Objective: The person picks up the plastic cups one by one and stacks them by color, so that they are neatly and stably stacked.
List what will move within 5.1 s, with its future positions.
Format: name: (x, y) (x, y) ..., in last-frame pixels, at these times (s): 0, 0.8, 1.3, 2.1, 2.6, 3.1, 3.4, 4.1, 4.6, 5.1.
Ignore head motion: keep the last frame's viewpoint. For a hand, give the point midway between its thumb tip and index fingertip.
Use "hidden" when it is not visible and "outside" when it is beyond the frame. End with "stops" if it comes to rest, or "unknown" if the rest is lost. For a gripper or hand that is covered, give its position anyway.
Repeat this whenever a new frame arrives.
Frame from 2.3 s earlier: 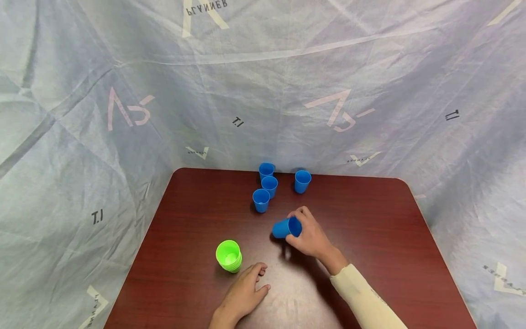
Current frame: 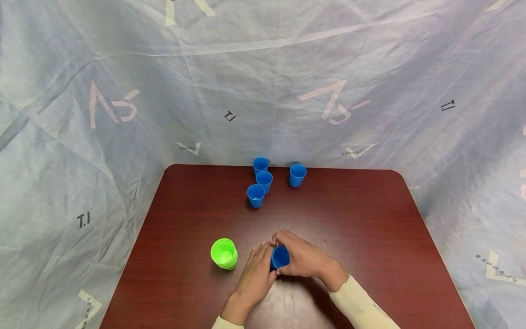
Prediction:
blue plastic cup: (280, 258) (281, 261) (278, 264) (278, 271) (278, 271) (278, 271) (278, 271) (278, 270) (278, 269) (276, 265)
blue plastic cup: (256, 196) (256, 196) (256, 196) (256, 196) (256, 196) (253, 199) (255, 198) (261, 209) (266, 220) (268, 235)
left hand: (278, 258) (279, 261) (277, 266) (280, 275) (279, 274) (279, 274) (279, 275) (279, 273) (279, 272) (278, 264)
right hand: (275, 259) (280, 230) (267, 202) (253, 196) (250, 199) (252, 200) (254, 203) (262, 210) (265, 222) (268, 238)

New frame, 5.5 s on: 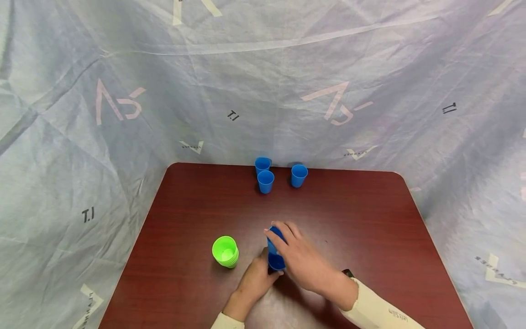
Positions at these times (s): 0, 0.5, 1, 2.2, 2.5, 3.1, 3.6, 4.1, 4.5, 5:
blue plastic cup: (275, 240) (278, 244) (280, 245) (278, 249) (281, 252) stops
right hand: (275, 247) (277, 247) (277, 247) (267, 227) (267, 214) unknown

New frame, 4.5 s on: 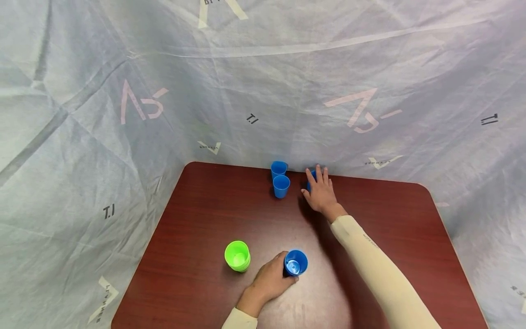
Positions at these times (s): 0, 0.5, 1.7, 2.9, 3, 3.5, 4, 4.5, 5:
blue plastic cup: (313, 181) (312, 186) (306, 197) (304, 233) (304, 236) (299, 252) (297, 258) (296, 261) (295, 263)
right hand: (307, 180) (311, 181) (304, 197) (301, 219) (300, 222) (292, 241) (289, 253) (288, 260) (286, 263)

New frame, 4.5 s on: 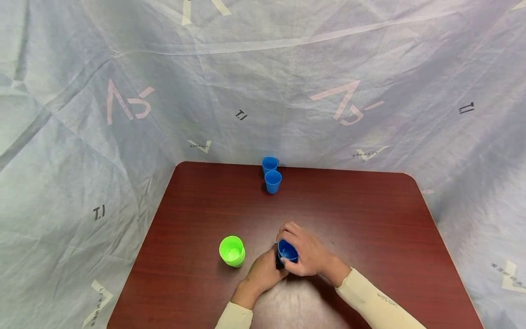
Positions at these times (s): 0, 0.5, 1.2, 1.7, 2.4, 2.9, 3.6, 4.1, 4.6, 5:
right hand: (281, 252) (279, 255) (275, 241) (270, 230) (265, 210) (267, 197) (266, 186) (266, 183) (267, 184) (269, 186)

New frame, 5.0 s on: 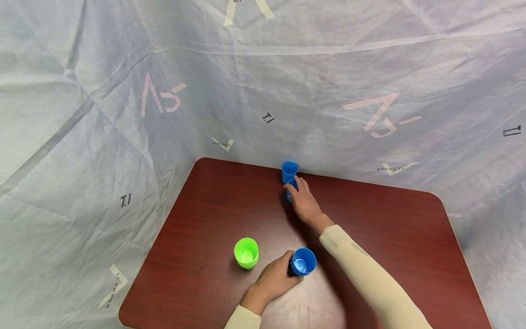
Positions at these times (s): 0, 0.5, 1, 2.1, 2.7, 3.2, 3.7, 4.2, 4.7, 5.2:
blue plastic cup: (291, 190) (292, 193) (294, 197) (306, 235) (309, 247) (306, 252) (304, 254) stops
right hand: (288, 191) (289, 195) (290, 198) (302, 223) (303, 237) (299, 251) (296, 254) (293, 261) (293, 247) (294, 225)

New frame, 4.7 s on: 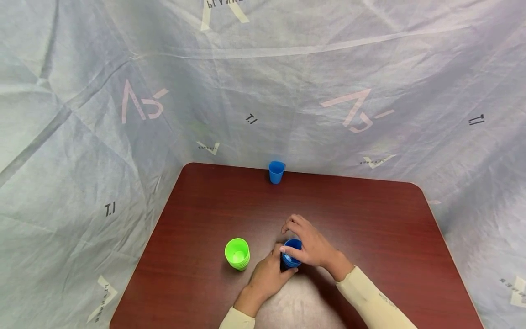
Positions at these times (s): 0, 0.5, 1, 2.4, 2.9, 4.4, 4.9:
blue plastic cup: (276, 172) (276, 172) (276, 172) (276, 172) (276, 172) (276, 169) (278, 182)
right hand: (282, 243) (282, 222) (278, 205) (272, 179) (269, 174) (276, 173) (277, 170)

